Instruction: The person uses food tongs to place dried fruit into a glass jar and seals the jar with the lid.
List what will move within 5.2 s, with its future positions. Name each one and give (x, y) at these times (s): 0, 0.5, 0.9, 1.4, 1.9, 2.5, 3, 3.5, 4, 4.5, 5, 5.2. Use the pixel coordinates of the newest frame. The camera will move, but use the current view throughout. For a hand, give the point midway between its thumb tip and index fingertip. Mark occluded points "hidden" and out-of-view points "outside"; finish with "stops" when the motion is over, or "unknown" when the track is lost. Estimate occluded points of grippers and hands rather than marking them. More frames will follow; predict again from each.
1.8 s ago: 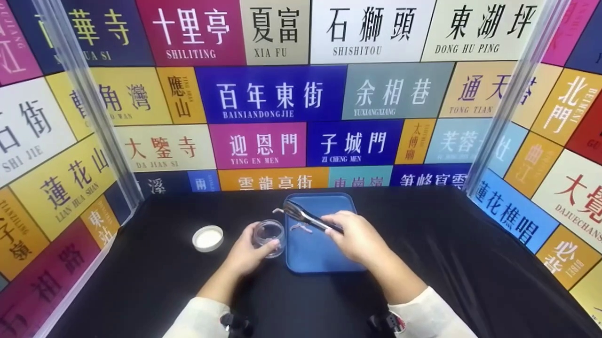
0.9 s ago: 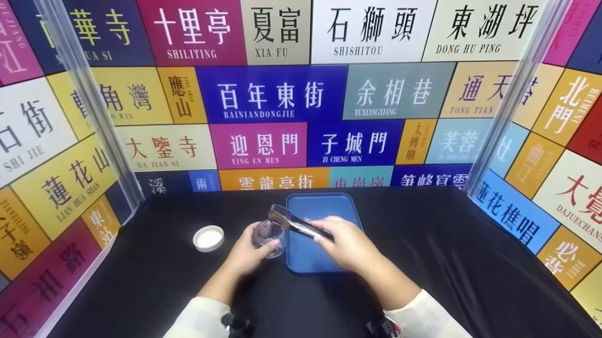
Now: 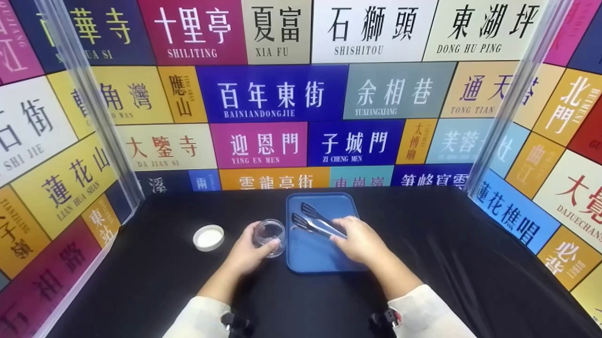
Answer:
metal food tongs with black tips: (322, 223) (324, 233) (325, 232) (327, 231) (327, 228) (325, 220) (315, 220) (300, 221) (298, 223) (306, 218) (326, 218) (330, 219)
right hand: (337, 224) (341, 233) (342, 232) (342, 232) (343, 228) (340, 221) (331, 221) (318, 224) (314, 224) (323, 220) (342, 220) (345, 222)

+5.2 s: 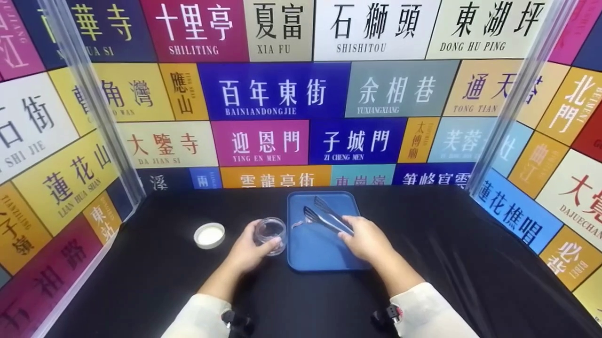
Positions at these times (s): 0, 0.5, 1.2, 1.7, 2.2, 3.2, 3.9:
metal food tongs with black tips: (331, 218) (330, 227) (332, 227) (331, 219) (330, 210) (306, 218) hidden
pinkish dried fruit chunk: hidden hidden (307, 217) (305, 208) (303, 198) (274, 205) hidden
right hand: (346, 220) (346, 227) (348, 227) (346, 221) (347, 213) (324, 221) unknown

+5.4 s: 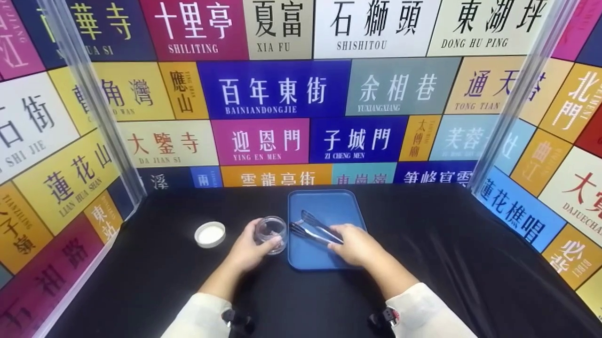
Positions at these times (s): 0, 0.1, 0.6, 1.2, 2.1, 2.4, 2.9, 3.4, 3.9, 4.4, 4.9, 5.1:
metal food tongs with black tips: (320, 231) (320, 231) (321, 232) (322, 231) (319, 215) (315, 215) (303, 222) (300, 222) (305, 216) (317, 212) (336, 202) (347, 200)
thin dried fruit strip: hidden hidden (294, 226) (294, 224) (289, 205) (284, 205) (270, 214) (268, 216) hidden hidden hidden hidden
right hand: (334, 231) (335, 231) (336, 233) (337, 232) (335, 217) (331, 219) (321, 224) (318, 224) (322, 220) (332, 213) (352, 206) (363, 204)

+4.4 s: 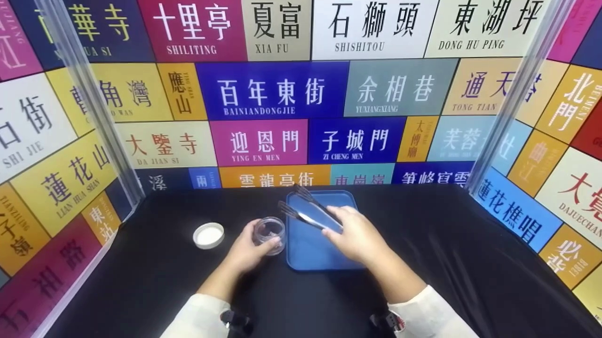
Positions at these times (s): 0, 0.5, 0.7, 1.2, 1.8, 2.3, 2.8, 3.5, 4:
metal food tongs with black tips: (315, 212) (334, 203) (346, 200) (375, 199) (405, 207) (410, 214) (411, 215) (404, 209) (416, 227)
right hand: (331, 214) (350, 206) (361, 204) (389, 203) (417, 209) (422, 218) (423, 219) (405, 203) (371, 202)

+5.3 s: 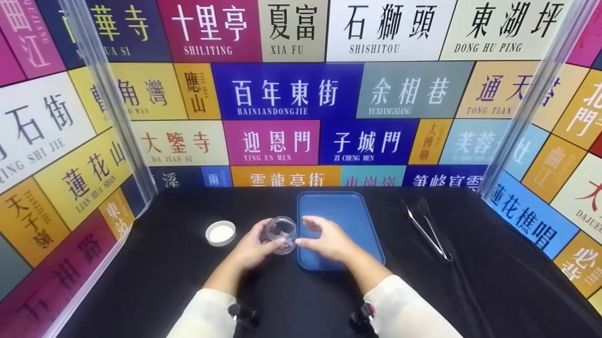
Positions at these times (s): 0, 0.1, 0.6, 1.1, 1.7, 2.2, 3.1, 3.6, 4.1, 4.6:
white jar lid: (221, 233) (221, 233) (221, 233) (221, 233) (221, 233) (221, 233) (223, 232) (223, 227) (224, 222) (231, 212)
left hand: (285, 225) (285, 225) (281, 225) (282, 225) (263, 213) (234, 207) (226, 226) (227, 220) (228, 215) (238, 206)
right hand: (305, 224) (302, 225) (290, 225) stops

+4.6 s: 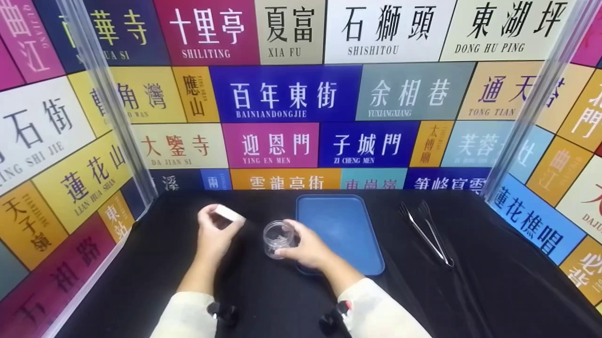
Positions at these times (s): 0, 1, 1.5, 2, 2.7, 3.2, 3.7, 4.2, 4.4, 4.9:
white jar lid: (228, 216) (271, 224) (276, 228) (276, 228) (273, 226) (273, 225) (272, 226) stops
left hand: (235, 210) (279, 216) (284, 220) (282, 219) (278, 221) (279, 213) (280, 218) (279, 214) (281, 215) (281, 225)

